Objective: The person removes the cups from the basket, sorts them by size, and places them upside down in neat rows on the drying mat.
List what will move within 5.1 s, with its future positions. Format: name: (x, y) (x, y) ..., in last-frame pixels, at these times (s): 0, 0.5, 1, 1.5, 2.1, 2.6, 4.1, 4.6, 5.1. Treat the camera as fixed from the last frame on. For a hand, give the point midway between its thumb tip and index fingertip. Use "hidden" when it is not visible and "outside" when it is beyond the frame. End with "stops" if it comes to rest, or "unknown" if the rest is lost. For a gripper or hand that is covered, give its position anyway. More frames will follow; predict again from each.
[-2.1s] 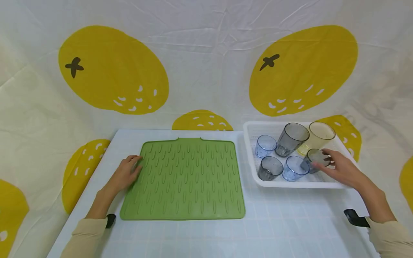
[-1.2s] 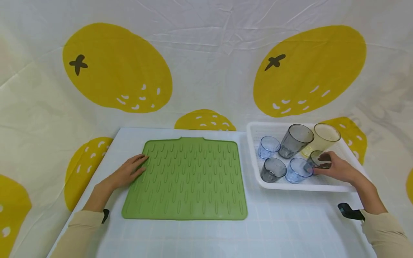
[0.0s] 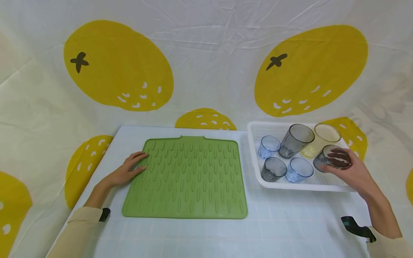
small gray cup: (332, 159) (338, 153) (330, 150) (317, 147) (295, 146) (278, 145) (234, 148) (220, 150) (209, 154)
left hand: (143, 163) (144, 163) (143, 163) (143, 163) (144, 162) (145, 159) (181, 143) (194, 141) (208, 144)
right hand: (329, 158) (331, 151) (324, 147) (310, 146) (288, 146) (272, 145) (228, 148) (216, 152) (206, 157)

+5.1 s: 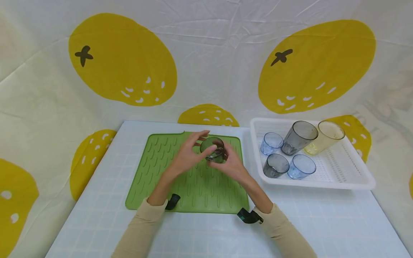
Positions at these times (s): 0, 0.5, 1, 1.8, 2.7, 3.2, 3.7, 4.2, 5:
small gray cup: (212, 150) (209, 151) (210, 150) (211, 145) (205, 139) (200, 134) (194, 131) (186, 131) (175, 136)
left hand: (212, 140) (215, 145) (205, 142) (202, 149) (184, 151) (169, 151) (156, 152) (147, 155) (145, 161)
right hand: (209, 152) (205, 154) (209, 149) (207, 141) (201, 136) (195, 131) (190, 128) (182, 127) (171, 132)

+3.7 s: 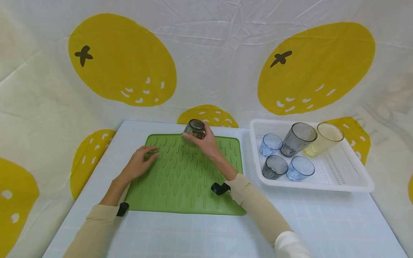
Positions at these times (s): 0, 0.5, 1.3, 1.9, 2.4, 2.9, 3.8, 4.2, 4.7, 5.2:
small gray cup: (194, 132) (185, 132) (174, 136) (166, 140) (161, 142) (156, 142) stops
left hand: (155, 152) (146, 156) (144, 161) stops
right hand: (189, 129) (181, 128) (170, 133) (161, 137) (156, 140) (152, 140) (158, 144) (162, 148) (169, 154) (173, 158)

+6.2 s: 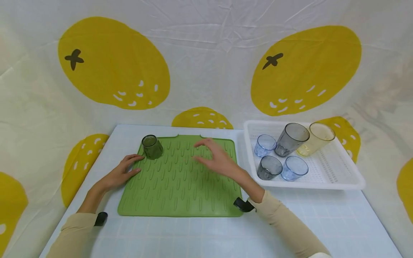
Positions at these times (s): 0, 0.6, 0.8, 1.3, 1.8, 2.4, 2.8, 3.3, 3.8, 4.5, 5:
small blue cup: (294, 168) (294, 168) (294, 168) (294, 168) (294, 168) (294, 168) (294, 168) (293, 168) (296, 166) (301, 156) (287, 150)
left hand: (139, 166) (139, 166) (139, 166) (139, 166) (138, 163) (140, 161) (148, 160) (157, 159) (162, 157) (172, 152) (185, 149)
right hand: (192, 153) (218, 149) (228, 148) (252, 149) (275, 152) (291, 160) (292, 164) (291, 169) (293, 167) (296, 155) (282, 149)

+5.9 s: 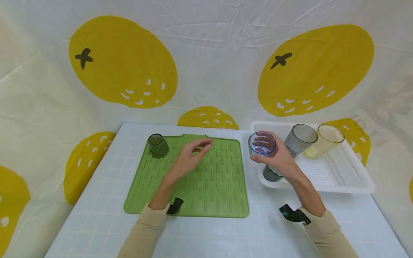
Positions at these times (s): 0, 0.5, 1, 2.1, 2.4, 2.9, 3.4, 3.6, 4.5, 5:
small blue cup: (262, 145) (245, 147) (233, 150) (226, 152) (225, 149) (227, 146) (225, 147) (223, 146) (220, 140) (216, 137)
left hand: (211, 145) (222, 145) (232, 144) (224, 144) (219, 143) (215, 147) (213, 152) (208, 151) (185, 155) (174, 157)
right hand: (255, 146) (239, 149) (227, 152) (224, 155) (226, 151) (225, 144) (221, 144) (221, 143) (217, 136) (212, 134)

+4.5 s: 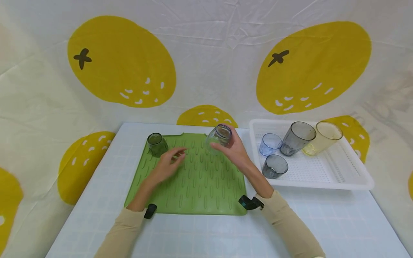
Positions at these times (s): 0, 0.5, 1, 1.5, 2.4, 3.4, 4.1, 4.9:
small blue cup: (219, 138) (214, 136) (208, 133) (198, 133) (186, 139) (181, 144) stops
left hand: (184, 154) (173, 156) (161, 158) (150, 161) (144, 164) stops
right hand: (216, 135) (211, 132) (205, 129) (194, 129) (182, 135) (175, 141) (179, 142) (190, 144)

